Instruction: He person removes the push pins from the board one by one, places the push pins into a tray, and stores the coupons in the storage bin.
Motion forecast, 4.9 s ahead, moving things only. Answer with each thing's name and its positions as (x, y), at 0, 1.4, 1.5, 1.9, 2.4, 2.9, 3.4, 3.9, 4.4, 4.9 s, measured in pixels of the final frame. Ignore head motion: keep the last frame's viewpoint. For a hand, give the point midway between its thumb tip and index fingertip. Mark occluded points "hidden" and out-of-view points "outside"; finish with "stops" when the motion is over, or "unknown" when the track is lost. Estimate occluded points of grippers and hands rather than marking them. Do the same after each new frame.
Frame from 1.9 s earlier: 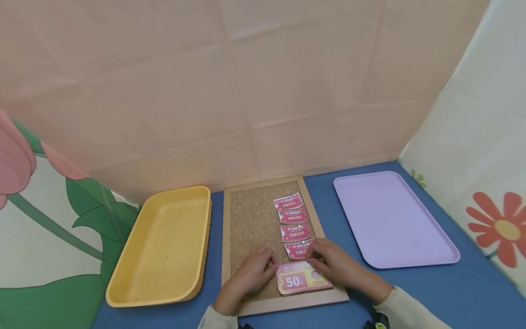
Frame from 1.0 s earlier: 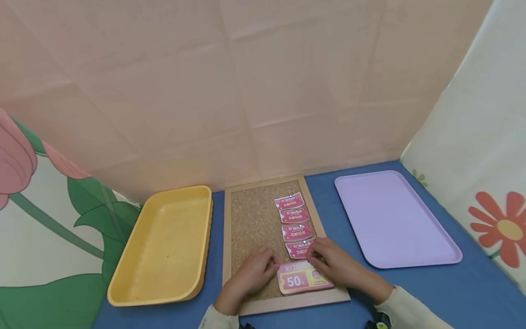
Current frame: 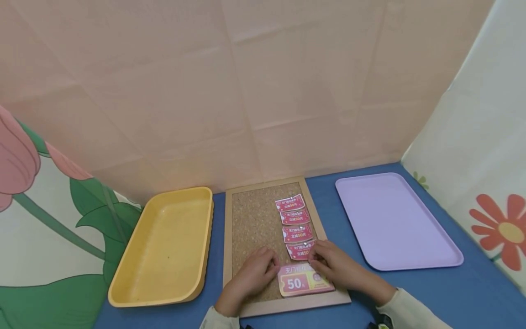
large pink and yellow 50 coupon: (306, 279) (306, 279) (305, 280) (304, 285) (302, 280) (300, 278) (297, 273) (288, 261) (259, 239) (224, 218)
silver push pin: (309, 260) (311, 260) (311, 260) (313, 260) (316, 258) (323, 250) (342, 232) (355, 224) (362, 219) (370, 217)
left hand: (289, 268) (288, 268) (288, 268) (287, 270) (285, 267) (284, 265) (281, 260) (268, 251) (239, 237) (205, 228)
right hand: (320, 263) (322, 262) (322, 262) (324, 261) (327, 258) (334, 250) (352, 232) (368, 223) (373, 218) (382, 217)

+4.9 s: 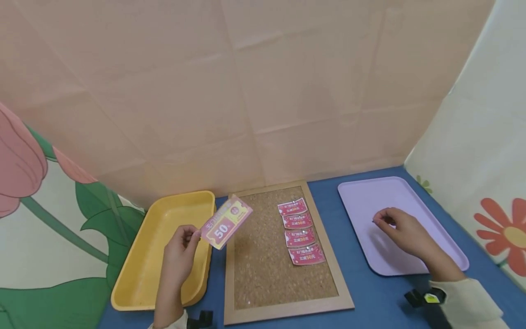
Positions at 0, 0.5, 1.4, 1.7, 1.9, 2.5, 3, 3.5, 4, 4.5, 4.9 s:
large pink and yellow 50 coupon: (226, 222) (192, 218) (179, 225) (179, 227) (176, 229) (175, 245) (191, 249) stops
silver push pin: (373, 221) (377, 223) (383, 225) (382, 226) (383, 226) (380, 228) (380, 228) (379, 235) stops
left hand: (207, 232) (175, 235) (164, 243) (164, 246) (162, 246) (161, 249) (162, 247) (176, 236) (227, 222) (279, 225) (289, 225)
right hand: (385, 221) (387, 223) (393, 226) (393, 228) (393, 228) (392, 229) (390, 229) (383, 224) (361, 221) (335, 222) (320, 222)

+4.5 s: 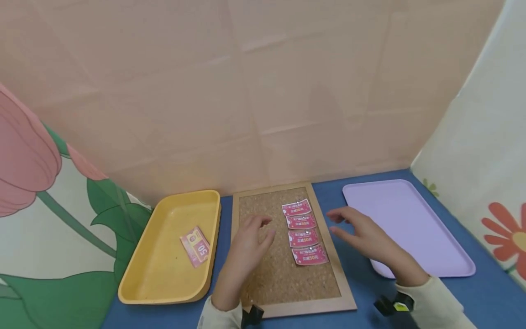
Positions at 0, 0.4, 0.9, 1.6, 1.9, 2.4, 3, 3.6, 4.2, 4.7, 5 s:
left hand: (283, 225) (292, 225) (301, 233) (303, 243) (304, 245) (303, 250) stops
right hand: (338, 223) (324, 223) (317, 226) (319, 242) (320, 243) stops

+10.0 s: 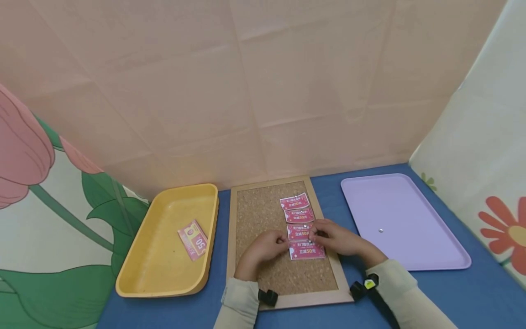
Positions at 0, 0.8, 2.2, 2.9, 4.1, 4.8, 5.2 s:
small dark pink coupon: (307, 250) (306, 251) (305, 251) (305, 251) (271, 217) (208, 204) (183, 208)
silver push pin: (310, 240) (310, 240) (310, 238) (311, 239) (338, 215) (367, 200) (381, 198)
left hand: (299, 247) (299, 247) (298, 247) (298, 246) (266, 217) (203, 212) (178, 220)
right hand: (321, 238) (322, 238) (322, 237) (321, 237) (350, 213) (379, 200) (392, 199)

